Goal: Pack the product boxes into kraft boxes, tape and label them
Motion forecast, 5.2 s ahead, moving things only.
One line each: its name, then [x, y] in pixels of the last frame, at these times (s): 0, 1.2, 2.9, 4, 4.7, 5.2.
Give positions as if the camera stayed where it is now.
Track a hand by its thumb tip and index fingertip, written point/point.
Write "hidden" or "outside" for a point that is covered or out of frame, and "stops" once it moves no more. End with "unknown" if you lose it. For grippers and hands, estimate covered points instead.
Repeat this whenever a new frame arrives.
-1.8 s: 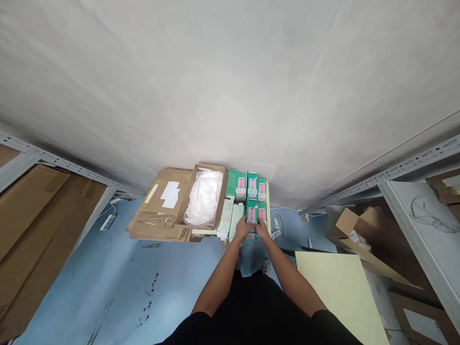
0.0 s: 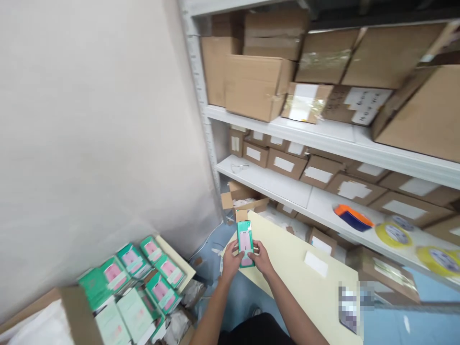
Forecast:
green product box: [246, 243] [272, 246] [271, 241] [270, 244] [272, 245] [267, 239]
pink tumbler: hidden hidden hidden [271, 246] [284, 231] [283, 236]
right hand: [248, 255]/[250, 243] [268, 255]/[274, 248] [275, 252]/[278, 251] [268, 248]/[277, 246] [289, 234]/[299, 229] [288, 230]/[298, 231]

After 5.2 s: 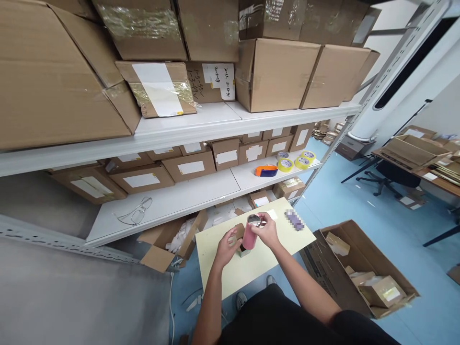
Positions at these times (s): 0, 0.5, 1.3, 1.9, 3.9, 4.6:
pink tumbler: [251, 233] [241, 231] [245, 229] [248, 232] hidden hidden
left hand: [241, 240]/[238, 227] [244, 229]/[238, 221] [248, 222]/[230, 208] [249, 221]/[242, 209] [244, 242]/[240, 237] [243, 244]/[241, 239]
right hand: [251, 224]/[256, 216] [250, 241]/[249, 221] [247, 244]/[255, 219] [249, 246]/[257, 221] [253, 240]/[254, 244] [250, 254]/[246, 246]

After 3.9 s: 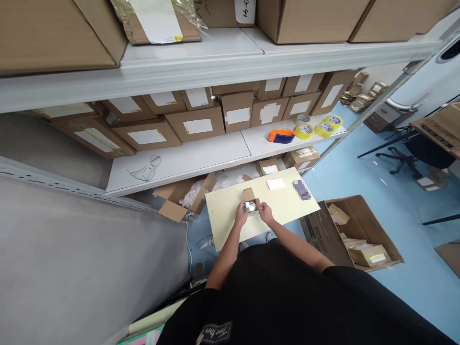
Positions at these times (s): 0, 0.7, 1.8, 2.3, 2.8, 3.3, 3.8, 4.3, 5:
green product box: [250, 206] [250, 210] [250, 207] [249, 207] [250, 207] [251, 206] [234, 198] [231, 199] [225, 199]
left hand: [249, 205]/[245, 200] [248, 207]/[246, 203] [247, 211]/[248, 204] [249, 210]/[247, 204] [248, 211]/[248, 204] [249, 210]/[247, 202] [232, 201]/[230, 198] unknown
right hand: [258, 205]/[258, 208] [253, 216]/[251, 209] [255, 208]/[257, 209] [253, 209]/[255, 210] [253, 210]/[256, 211] [254, 207]/[256, 206] [236, 198]/[237, 201] [240, 205]/[240, 200] [286, 144]/[285, 133]

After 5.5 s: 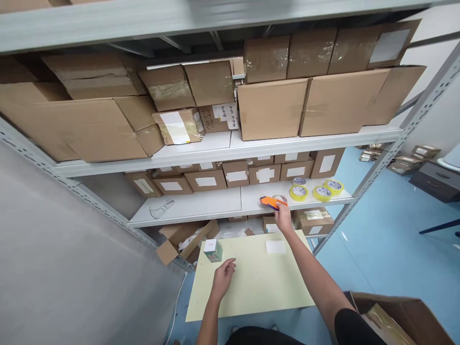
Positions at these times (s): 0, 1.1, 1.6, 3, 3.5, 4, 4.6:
orange and blue tape dispenser: [273, 202] [292, 281] stops
left hand: [234, 264]/[236, 260] [223, 287]/[224, 278] outside/[154, 334] unknown
right hand: [276, 210]/[275, 206] [283, 286]/[287, 281] [222, 299]/[226, 282] unknown

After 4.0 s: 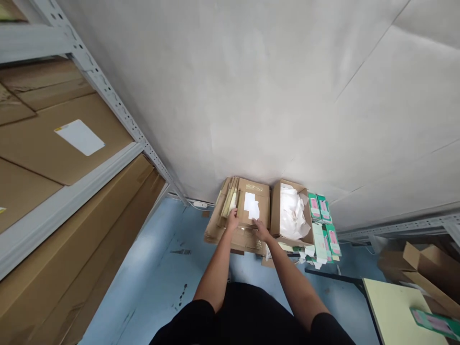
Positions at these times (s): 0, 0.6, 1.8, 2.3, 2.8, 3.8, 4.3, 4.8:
kraft box with white label: [252, 205] [289, 202] outside outside outside outside outside outside
left hand: [240, 217]/[239, 209] [266, 223]/[261, 210] [439, 302]/[437, 295] outside outside outside outside/[458, 337] outside
right hand: [253, 232]/[251, 220] [303, 226]/[304, 211] outside outside outside outside outside outside

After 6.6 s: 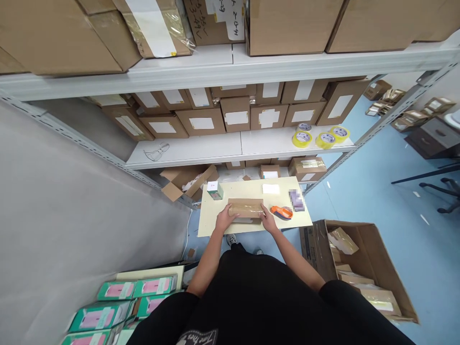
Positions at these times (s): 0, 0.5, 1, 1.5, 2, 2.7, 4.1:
left hand: [240, 215]/[232, 204] [237, 213]/[230, 203] [242, 218]/[230, 205] [238, 212]/[230, 204] [240, 217]/[232, 209] [231, 217]/[223, 210] [237, 212]/[230, 206]
right hand: [259, 213]/[260, 204] [259, 212]/[259, 204] [259, 213]/[259, 205] [258, 214]/[259, 205] [260, 219]/[261, 209] [251, 218]/[252, 209] [280, 216]/[280, 213]

